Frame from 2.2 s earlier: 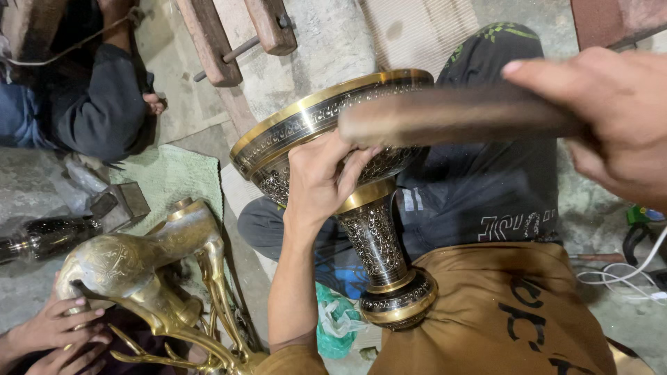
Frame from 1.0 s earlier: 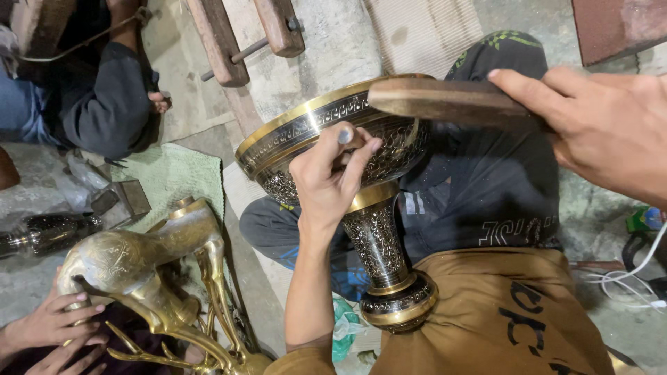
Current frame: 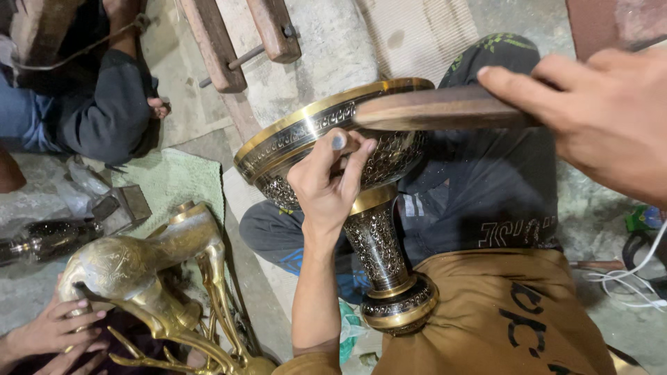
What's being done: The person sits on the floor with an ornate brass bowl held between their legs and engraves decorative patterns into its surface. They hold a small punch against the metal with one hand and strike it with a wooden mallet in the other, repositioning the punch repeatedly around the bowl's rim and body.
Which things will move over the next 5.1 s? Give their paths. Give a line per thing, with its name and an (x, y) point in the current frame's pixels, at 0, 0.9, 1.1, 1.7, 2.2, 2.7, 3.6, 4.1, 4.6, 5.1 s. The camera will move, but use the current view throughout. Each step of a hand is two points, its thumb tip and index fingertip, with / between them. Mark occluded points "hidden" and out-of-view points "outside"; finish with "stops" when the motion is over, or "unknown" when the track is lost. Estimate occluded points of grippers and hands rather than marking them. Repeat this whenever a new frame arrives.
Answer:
flat wooden mallet: (453, 108) (433, 104) (438, 101) (434, 116) (465, 105) (475, 131) (533, 117) (536, 114) (503, 125) (507, 118)
small orange-handled metal punch: (340, 146) hidden hidden hidden (327, 135) (393, 111) (400, 109) (401, 109) (402, 109) (374, 113)
left hand: (369, 142)/(354, 140) (360, 146)/(351, 142) (364, 145)/(355, 143) (365, 144)/(358, 139) (353, 132)/(341, 128) (392, 139)/(392, 95) (395, 136)/(402, 94) (396, 136)/(404, 96) (394, 133)/(404, 92) (378, 137)/(372, 101)
right hand: (552, 116)/(486, 68) (564, 101)/(484, 56) (571, 92)/(483, 49) (564, 94)/(478, 58) (579, 120)/(522, 62) (506, 177)/(499, 121) (545, 158)/(542, 100) (535, 151)/(552, 87) (552, 178)/(540, 116) (543, 168)/(539, 106)

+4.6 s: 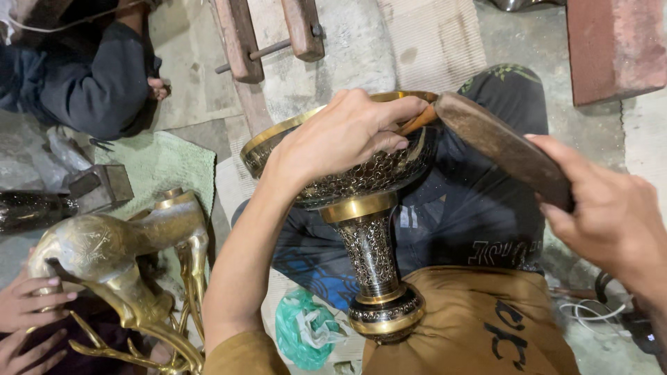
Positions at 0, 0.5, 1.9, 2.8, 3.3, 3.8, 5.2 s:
flat wooden mallet: (505, 149) (510, 143) (512, 118) (495, 132) (497, 119) (473, 152) (514, 152)
small orange-handled metal punch: (419, 121) (393, 121) (380, 127) (379, 122) (388, 118) (390, 143) (398, 141)
left hand: (408, 143)/(423, 105) (393, 145)/(393, 109) (387, 150)/(378, 123) (383, 144)/(379, 111) (390, 141)/(391, 105) (386, 163)/(394, 130) (390, 164)/(400, 130)
right hand: (545, 204)/(541, 144) (539, 194)/(542, 136) (558, 155)/(548, 88) (579, 173)/(541, 116) (560, 160)/(547, 103) (518, 198)/(504, 139) (534, 192)/(539, 135)

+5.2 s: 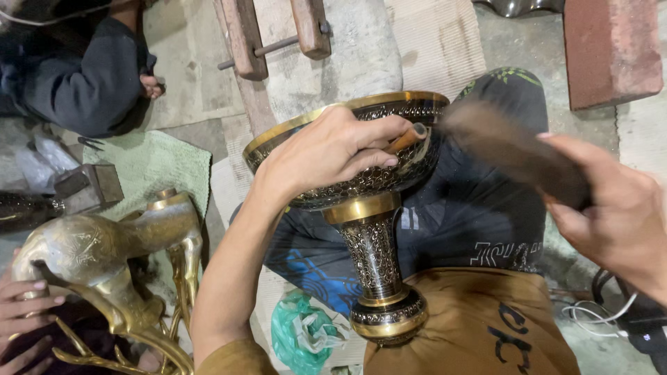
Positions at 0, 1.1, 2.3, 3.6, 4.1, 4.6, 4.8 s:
ornate black and brass pedestal bowl: (357, 187) (357, 187) (357, 187) (364, 172) stops
flat wooden mallet: (519, 153) (527, 153) (584, 123) (420, 18) (472, 48) (541, 101) (474, 132)
small orange-handled metal punch: (406, 140) (415, 135) (410, 133) (358, 254) (333, 218) (379, 109) (382, 116)
left hand: (398, 162)/(409, 129) (399, 160)/(415, 126) (399, 156)/(408, 122) (376, 257)/(370, 253) (353, 229)/(340, 226) (384, 134)/(387, 93) (382, 143)/(388, 104)
right hand: (538, 193)/(545, 136) (540, 197)/(546, 142) (532, 181)/(541, 142) (415, 75)/(437, 39) (453, 108)/(476, 82) (497, 169)/(515, 160) (509, 169)/(515, 141)

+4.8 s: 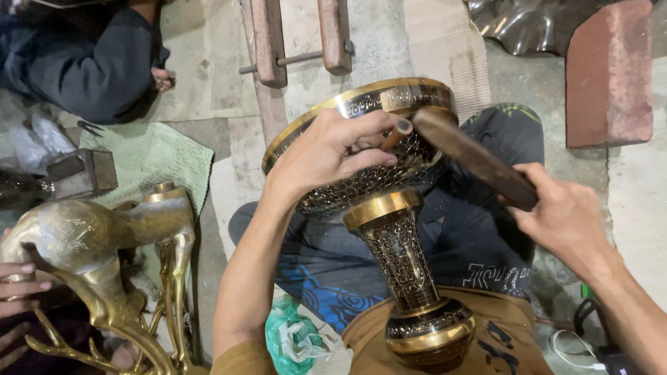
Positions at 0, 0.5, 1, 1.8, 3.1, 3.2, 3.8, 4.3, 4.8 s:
flat wooden mallet: (476, 159) (547, 127) (504, 153) (533, 148) (511, 147) (517, 145) (510, 147) (486, 163) (512, 130)
small orange-handled metal punch: (396, 136) (398, 137) (396, 140) (404, 135) (399, 127) (400, 118) (404, 124) (401, 118) (402, 118)
left hand: (393, 161)/(403, 125) (395, 159)/(401, 125) (393, 156)/(404, 122) (397, 160)/(409, 126) (393, 150)/(405, 115) (399, 143)/(409, 104) (399, 149)/(409, 114) stops
right hand: (507, 197)/(515, 172) (545, 175)/(566, 137) (551, 183)/(549, 143) (555, 191)/(559, 140) (548, 193)/(550, 151) (542, 188)/(551, 147) (551, 189)/(550, 147) (543, 209)/(531, 168) (559, 177)/(550, 122)

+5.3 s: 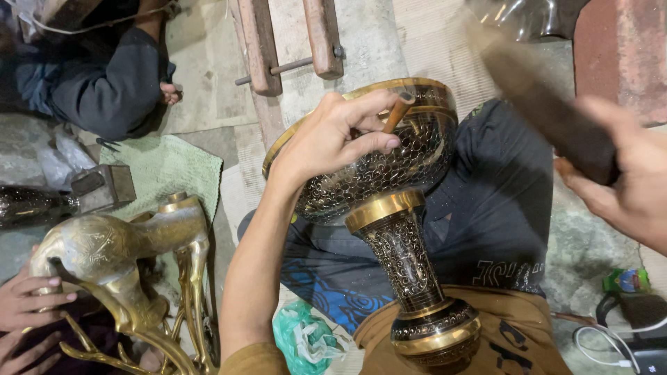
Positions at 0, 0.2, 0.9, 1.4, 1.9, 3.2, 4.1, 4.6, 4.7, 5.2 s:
flat wooden mallet: (545, 104) (548, 109) (515, 119) (511, 131) (489, 153) (461, 135) (465, 130) (466, 116) (471, 117) (444, 117)
small orange-handled metal punch: (397, 112) (397, 112) (398, 111) (398, 114) (343, 146) (348, 161) (348, 159) (354, 144) (343, 144) (351, 150)
left hand: (397, 142)/(401, 102) (397, 141)/(400, 101) (396, 139)/(406, 98) (396, 138)/(404, 98) (372, 154)/(352, 133) (370, 160)/(359, 151) (372, 160)/(363, 147) (369, 156)/(358, 148) (366, 151)/(349, 132) (368, 150)/(354, 147)
right hand: (564, 166)/(571, 104) (566, 165)/(573, 105) (567, 166)/(552, 108) (573, 181)/(557, 132) (551, 195)/(534, 141) (577, 145)/(534, 99) (576, 139)/(532, 95) (583, 134)/(535, 93) (582, 133)/(535, 91) (558, 113)/(512, 65)

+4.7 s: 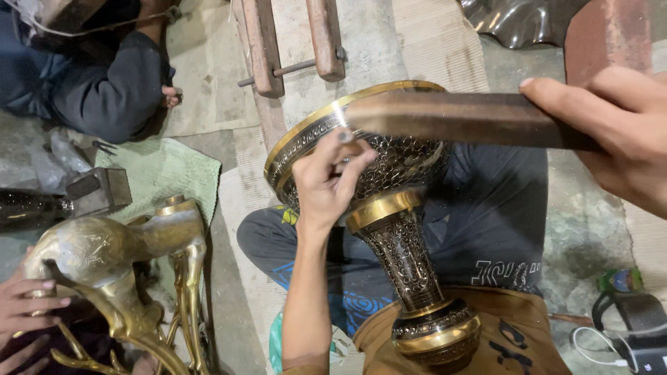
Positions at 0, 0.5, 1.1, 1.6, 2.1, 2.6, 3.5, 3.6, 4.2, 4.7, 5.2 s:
flat wooden mallet: (469, 119) (444, 117) (485, 150) (560, 151) (546, 157) (505, 164) (507, 158) (551, 143) (550, 154) (492, 166) (592, 129)
small orange-handled metal punch: (345, 144) (353, 150) (406, 129) (423, 136) (426, 131) (423, 134) (425, 130) (428, 127) (431, 128) (416, 113) (420, 118)
left hand: (367, 151)/(351, 132) (369, 150)/(356, 148) (404, 153)/(408, 111) (416, 159)/(432, 122) (420, 158)/(435, 122) (418, 156)/(426, 122) (419, 154)/(433, 117) (421, 153)/(435, 117) (419, 154)/(435, 121) (412, 144)/(418, 107) (411, 147)/(421, 112)
right hand: (576, 133)/(531, 93) (554, 113)/(511, 66) (526, 197)/(526, 148) (519, 201)/(559, 163) (523, 204)/(565, 161) (542, 206)/(551, 153) (546, 201)/(543, 150) (546, 189)/(575, 135) (544, 194)/(562, 145) (532, 213)/(524, 159) (569, 162)/(616, 101)

